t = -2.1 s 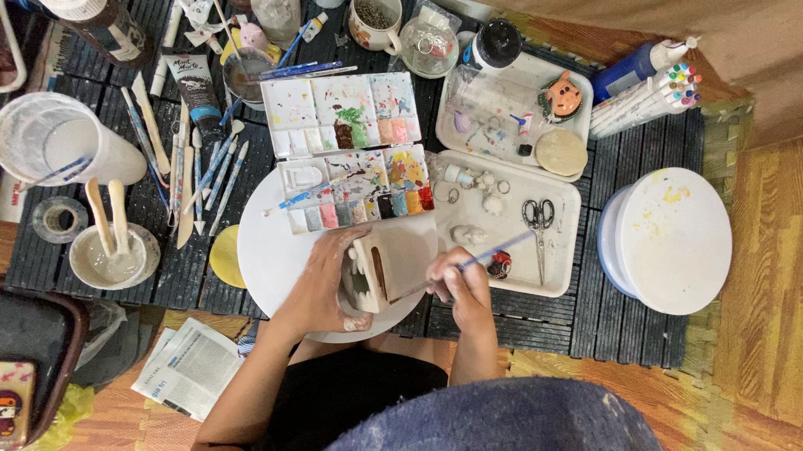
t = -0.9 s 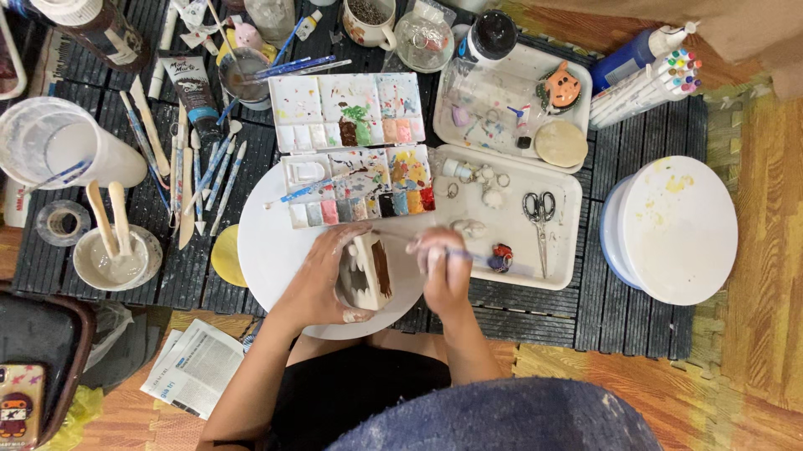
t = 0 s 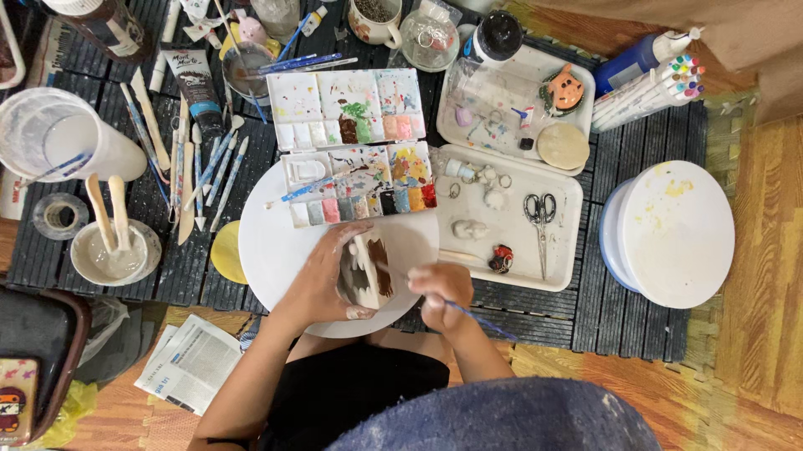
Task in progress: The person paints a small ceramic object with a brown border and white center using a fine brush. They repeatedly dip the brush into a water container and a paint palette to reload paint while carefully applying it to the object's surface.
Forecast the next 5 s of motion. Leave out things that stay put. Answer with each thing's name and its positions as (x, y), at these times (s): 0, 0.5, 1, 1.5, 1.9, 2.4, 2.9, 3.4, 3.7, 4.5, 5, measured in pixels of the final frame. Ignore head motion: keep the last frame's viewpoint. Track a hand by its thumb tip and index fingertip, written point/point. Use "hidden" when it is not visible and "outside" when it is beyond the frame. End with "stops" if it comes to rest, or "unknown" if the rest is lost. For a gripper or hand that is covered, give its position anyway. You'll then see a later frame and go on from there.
small ceramic box with carved teeth: (366, 269) (364, 269) (364, 266) (361, 265) (356, 256) stops
fine blue-handled paintbrush: (449, 302) (427, 260) (456, 234) (485, 227) (396, 136) (396, 137) (460, 199) (441, 317) (436, 259) (441, 316) (415, 266)
left hand: (372, 313)/(362, 228) (372, 313)/(362, 228) (370, 309)/(364, 225) (375, 304)/(356, 225) (375, 295)/(351, 212) (376, 291)/(351, 209) (371, 290)/(352, 209) (375, 298)/(353, 214) stops
right hand: (432, 294)/(417, 286) (434, 256)/(416, 260) (441, 236)/(421, 250) (467, 220)/(456, 225) (386, 135)/(383, 127) (385, 134)/(384, 129) (451, 193)/(446, 194) (425, 319)/(422, 308) (429, 255)/(422, 256) (427, 311)/(415, 308) (400, 254)/(394, 253)

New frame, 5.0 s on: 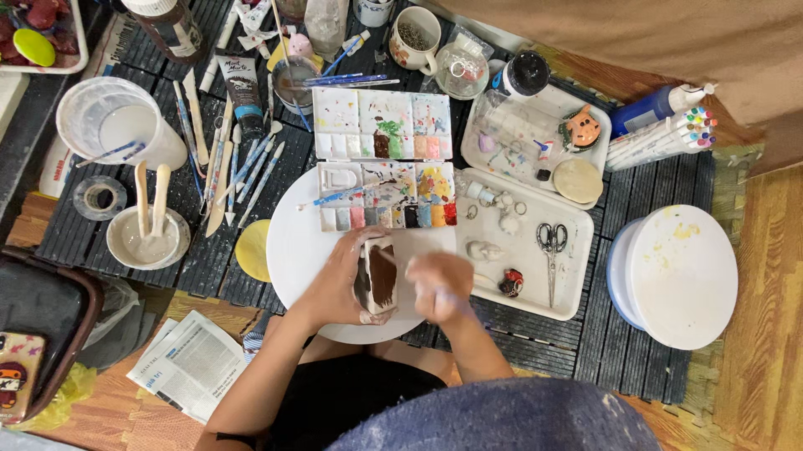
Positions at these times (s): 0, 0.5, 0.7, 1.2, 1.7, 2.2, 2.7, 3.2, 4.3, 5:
small ceramic box with carved teeth: (376, 276) (374, 276) (374, 277) (378, 275) (376, 275) (379, 275) (379, 275) (378, 278) (366, 297) (376, 292)
fine blue-handled paintbrush: (435, 288) (465, 255) (445, 320) (434, 265) (456, 237) (467, 242) (475, 242) (473, 303) (500, 309) (451, 295)
left hand: (390, 314)/(377, 230) (388, 313)/(379, 233) (389, 314)/(380, 233) (389, 312)/(384, 234) (389, 310)/(383, 231) (394, 311)/(383, 231) (392, 315)/(383, 231) (393, 315)/(385, 236) (378, 331)/(349, 255) (389, 319)/(340, 255)
right hand: (422, 275)/(415, 273) (448, 254)/(433, 261) (428, 295)/(421, 295) (433, 259)/(424, 260) (455, 230)/(443, 235) (466, 233)/(454, 238) (473, 237)/(461, 240) (471, 301)/(453, 294) (490, 305)/(490, 296) (444, 287)/(445, 283)

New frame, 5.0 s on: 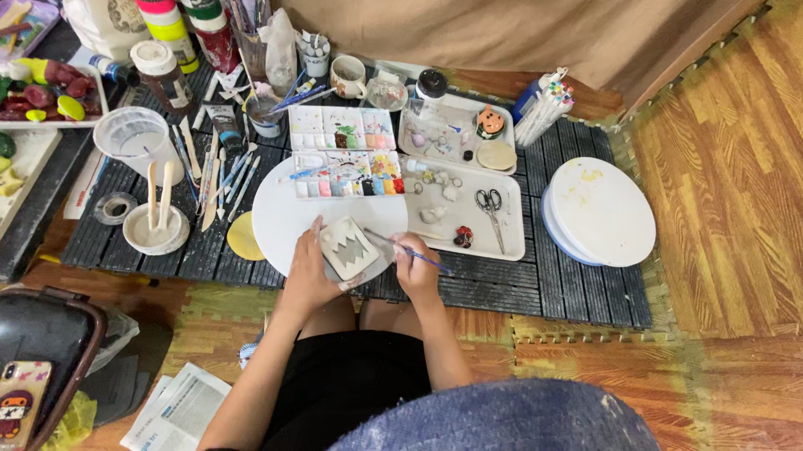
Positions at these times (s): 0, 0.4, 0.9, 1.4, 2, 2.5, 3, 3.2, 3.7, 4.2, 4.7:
fine blue-handled paintbrush: (408, 251) (393, 243) (419, 259) (395, 206) (410, 239) (426, 199) (396, 141) (386, 141) (390, 141) (417, 235) (415, 241)
right hand: (401, 245)/(401, 241) (391, 242)/(387, 237) (412, 254)/(407, 259) (389, 209)/(387, 214) (402, 241)/(398, 248) (420, 198)/(420, 196) (392, 140)/(394, 134) (384, 141)/(386, 137) (392, 149)/(392, 141) (417, 234)/(412, 231) (416, 238)/(410, 234)

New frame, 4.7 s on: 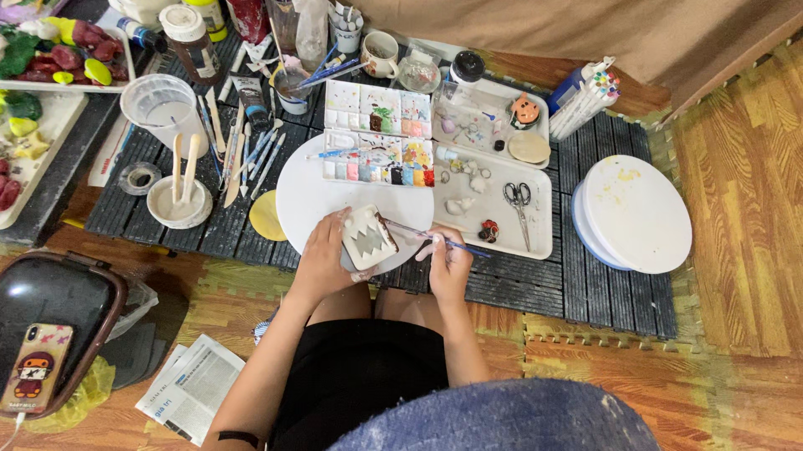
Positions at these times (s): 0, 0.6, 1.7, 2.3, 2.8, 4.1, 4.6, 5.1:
fine blue-handled paintbrush: (437, 238) (435, 220) (432, 228) (429, 249) (456, 259) (425, 241) (422, 240) (413, 239)
right hand: (437, 235)/(430, 231) (439, 218)/(432, 215) (437, 226)/(426, 223) (430, 244)/(420, 242) (461, 256)/(454, 257) (431, 231)/(422, 240) (424, 232)/(420, 237) (411, 231)/(406, 239)

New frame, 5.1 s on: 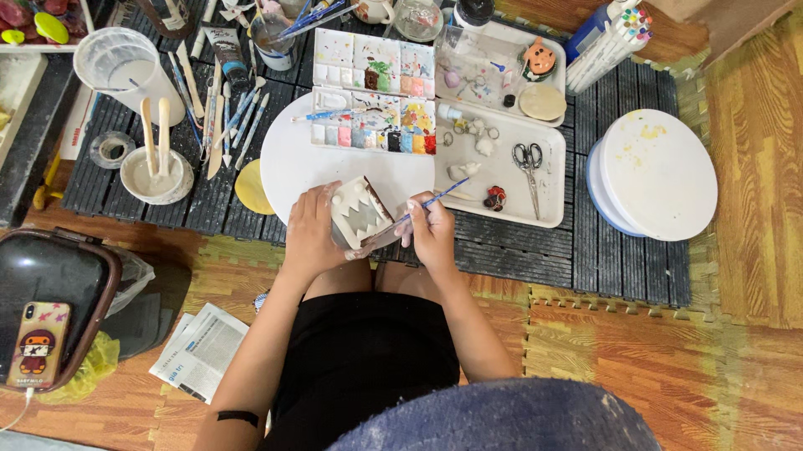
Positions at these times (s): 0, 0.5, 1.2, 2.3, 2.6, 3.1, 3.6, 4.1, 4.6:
fine blue-handled paintbrush: (415, 210) (418, 209) (429, 209) (437, 201) (426, 210) (429, 211) (432, 211) (453, 215) (438, 218)
right hand: (412, 202)/(407, 210) (420, 199)/(415, 207) (435, 198)/(427, 206) (445, 189)/(438, 194) (428, 202)/(421, 209) (430, 202)/(424, 207) (431, 204)/(424, 211) (461, 205)/(450, 210) (445, 207)/(434, 215)

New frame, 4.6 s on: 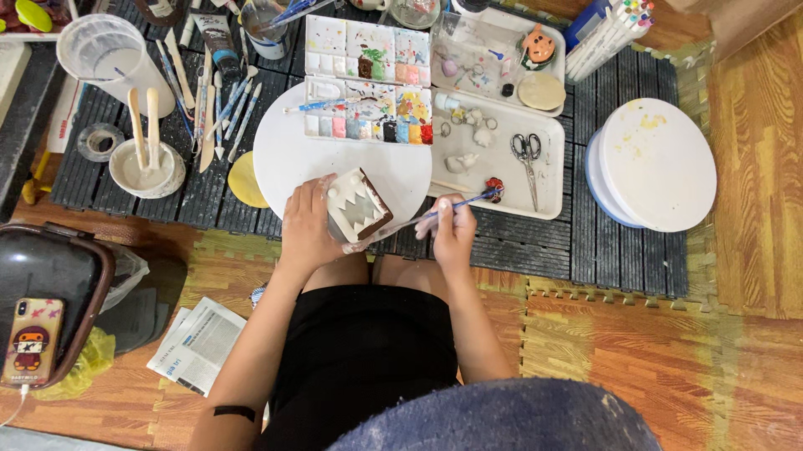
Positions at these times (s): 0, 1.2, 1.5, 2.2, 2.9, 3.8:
fine blue-handled paintbrush: (437, 210) (409, 61) (408, 62) (453, 178) (427, 211) (424, 217)
right hand: (443, 200)/(433, 207) (403, 59)/(409, 54) (398, 60)/(405, 58) (440, 172)/(440, 172) (415, 207)/(414, 202) (409, 212)/(411, 207)

